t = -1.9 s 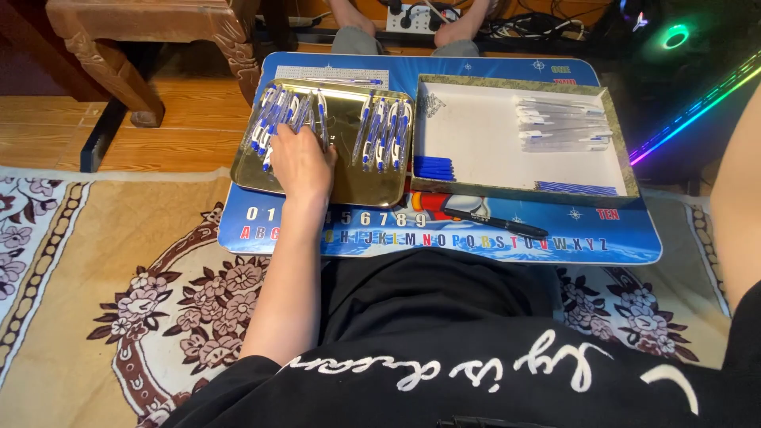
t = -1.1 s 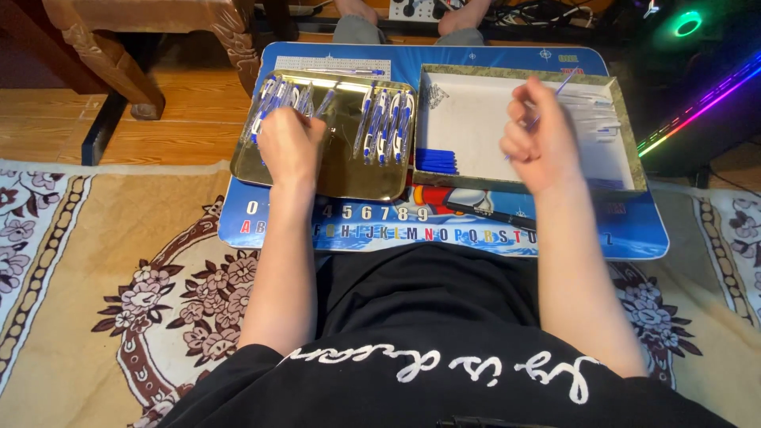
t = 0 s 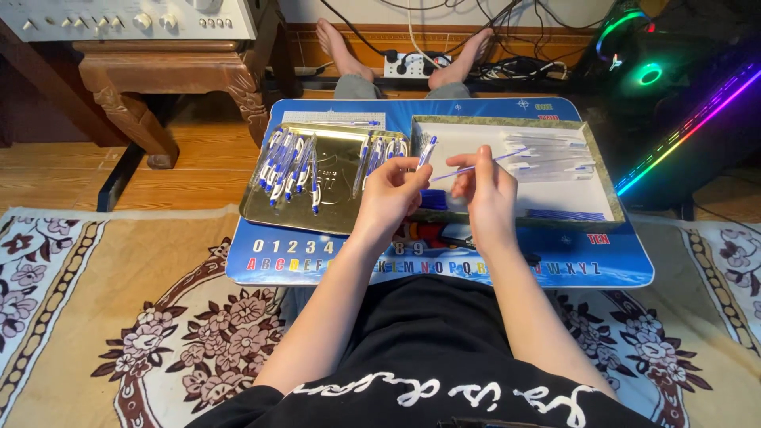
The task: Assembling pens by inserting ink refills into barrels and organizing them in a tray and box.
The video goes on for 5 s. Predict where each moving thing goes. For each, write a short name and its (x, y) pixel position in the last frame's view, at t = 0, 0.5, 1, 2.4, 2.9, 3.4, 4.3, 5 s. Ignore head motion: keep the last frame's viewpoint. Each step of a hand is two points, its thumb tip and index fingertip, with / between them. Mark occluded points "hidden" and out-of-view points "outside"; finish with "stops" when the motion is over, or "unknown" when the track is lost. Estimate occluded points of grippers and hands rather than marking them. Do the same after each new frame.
thin blue ink refill: (482, 164) (464, 176) (679, 197) hidden hidden hidden (453, 177) (493, 164)
clear pen barrel with white clip: (422, 164) (420, 186) (197, 203) (313, 151) (318, 151) (365, 140) (419, 174) (427, 181)
left hand: (426, 167)/(425, 168) (420, 161)/(417, 161) (217, 190)/(211, 224) (334, 146)/(347, 151) (337, 149)/(351, 156) (366, 137)/(379, 131) (412, 149)/(405, 144) (437, 170)/(433, 161)
right hand: (483, 151)/(450, 156) (457, 165)/(441, 167) (664, 191)/(643, 199) unknown

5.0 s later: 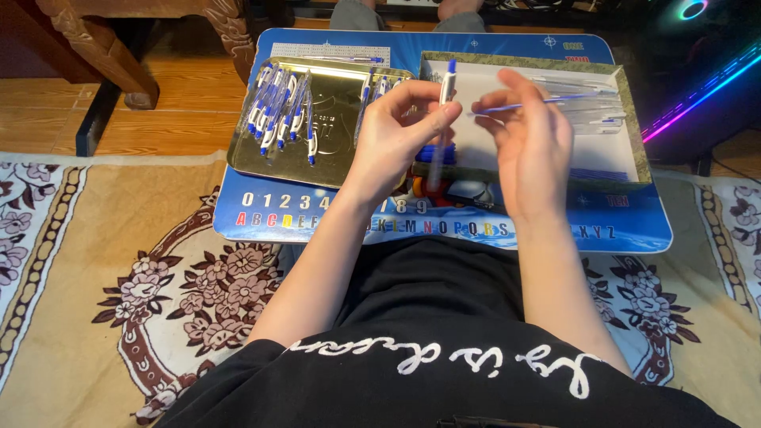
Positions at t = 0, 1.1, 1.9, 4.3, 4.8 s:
thin blue ink refill: (523, 105) (542, 95) (478, 139) hidden hidden
clear pen barrel with white clip: (442, 125) (450, 124) (418, 111) (407, 107) (409, 110)
blue pen plunger: hidden (494, 101) (445, 143) (431, 143) (431, 143)
left hand: (456, 111)/(451, 100) (467, 133)/(462, 112) (421, 94)/(431, 94) (407, 91)/(420, 99) (408, 95)/(420, 101)
right hand: (514, 91)/(489, 83) (513, 79)/(503, 82) (456, 152)/(456, 147) unknown

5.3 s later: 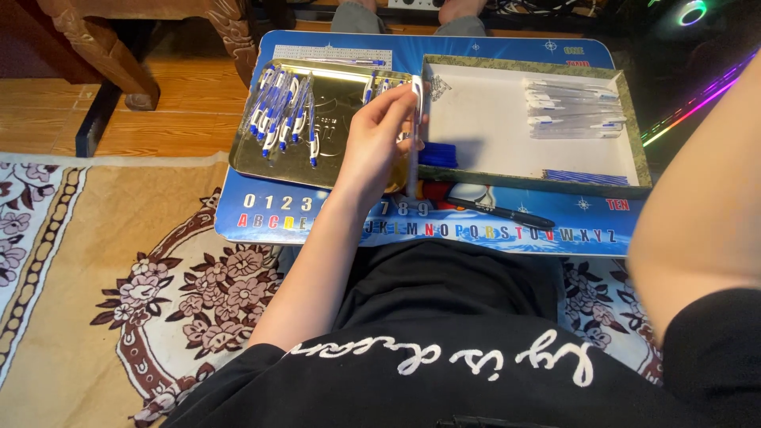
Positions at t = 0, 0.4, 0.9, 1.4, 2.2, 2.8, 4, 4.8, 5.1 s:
thin blue ink refill: hidden (544, 86) (527, 77) (666, 39) (594, 127) (599, 130) (500, 69) (453, 58) (462, 58)
clear pen barrel with white clip: (414, 133) (459, 105) (488, 59) (609, 39) (571, 126) (572, 131) stops
left hand: (411, 96)/(423, 87) (418, 100)/(419, 105) (444, 125)/(452, 117) (439, 123)/(451, 119) (430, 113)/(439, 112) (431, 113)/(440, 113) (444, 123)/(448, 115) (437, 121)/(441, 117) (435, 117)/(440, 115)

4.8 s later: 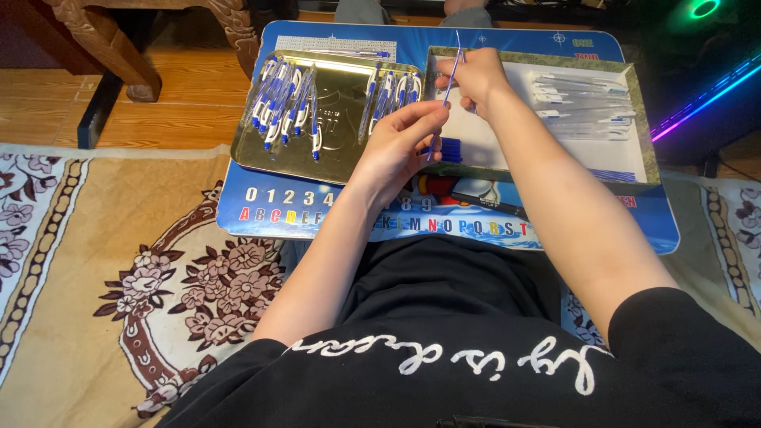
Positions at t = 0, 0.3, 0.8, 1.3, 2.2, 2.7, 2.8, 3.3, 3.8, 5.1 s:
thin blue ink refill: (460, 50) (469, 50) (481, 30) (576, 93) (587, 146) (590, 132) (591, 132) (593, 120) (573, 123) (551, 71)
clear pen barrel with white clip: (315, 122) (315, 122) (315, 122) (315, 122) (315, 122) hidden hidden hidden (322, 102) (435, 97)
thin blue ink refill: (444, 107) (439, 107) (441, 102) (504, 131) (597, 175) (594, 175) (594, 175) (594, 175) hidden hidden
left hand: (444, 114)/(448, 111) (442, 110)/(447, 108) (440, 111)/(446, 106) (454, 120)/(466, 120) (439, 113)/(452, 111) (338, 110)/(339, 102) (341, 121)/(337, 111) (329, 124)/(330, 112) (319, 123)/(303, 99) (426, 94)/(422, 84)
right hand: (440, 65)/(441, 70) (444, 60)/(450, 70) (446, 43)/(436, 44) (546, 100)/(542, 95) (562, 163)/(560, 168) (564, 147)/(566, 152) (566, 143)/(564, 151) (565, 128)/(561, 132) (545, 127)/(543, 140) (527, 81)/(509, 85)

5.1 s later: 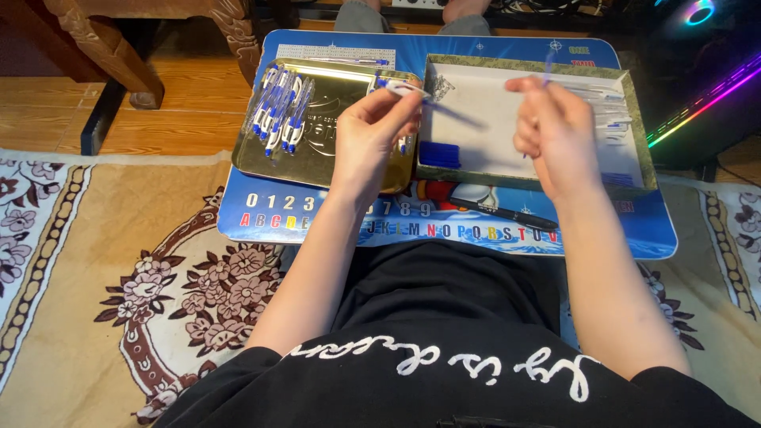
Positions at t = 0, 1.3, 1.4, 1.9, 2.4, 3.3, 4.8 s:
thin blue ink refill: (546, 76) (500, 91) (503, 89) (520, 77) (527, 105) (534, 105) (471, 144)
clear pen barrel with white clip: (430, 102) (450, 116) (451, 118) (450, 122) (442, 127) (417, 125) (417, 130)
blue pen plunger: hidden hidden hidden hidden (476, 95) (479, 115) (440, 146)
left hand: (423, 99)/(419, 89) (448, 103)/(438, 85) (451, 111)/(448, 95) (455, 119)/(448, 106) (461, 132)/(451, 112) (430, 108)/(434, 103) (424, 104)/(429, 103)
right hand: (522, 86)/(504, 90) (489, 86)/(467, 90) (497, 81)/(477, 87) (508, 77)/(480, 84) (473, 100)/(471, 91) (497, 109)/(500, 101) (449, 169)/(446, 163)

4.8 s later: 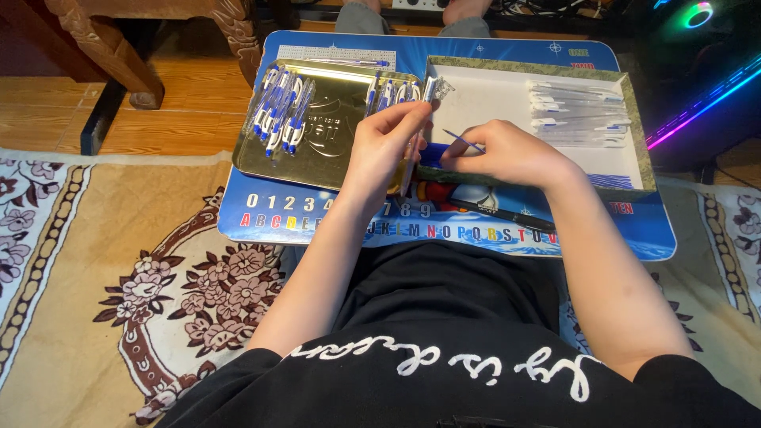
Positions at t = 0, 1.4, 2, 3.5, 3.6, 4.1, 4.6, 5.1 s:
thin blue ink refill: (471, 145) (682, 46) (626, 94) (504, 99) (498, 94) (459, 72) (475, 78) (521, 65)
clear pen barrel with white clip: (417, 131) (587, 50) (578, 106) (571, 124) (571, 124) (571, 124) (571, 124) hidden
thin blue ink refill: hidden (441, 120) (433, 116) (444, 126) (444, 123) (442, 130) (429, 123) (472, 101)
left hand: (424, 106)/(429, 104) (441, 125)/(449, 130) (431, 116)/(441, 125) (443, 132)/(448, 135) (444, 134)/(448, 137) (445, 137)/(447, 141) (437, 127)/(439, 131) (453, 136)/(454, 131)
right hand: (449, 170)/(446, 164) (628, 30)/(628, 38) (593, 104)/(585, 91) (465, 104)/(451, 102) (457, 94)/(445, 96) (429, 89)/(433, 96) (442, 89)/(435, 95) (472, 78)/(468, 77)

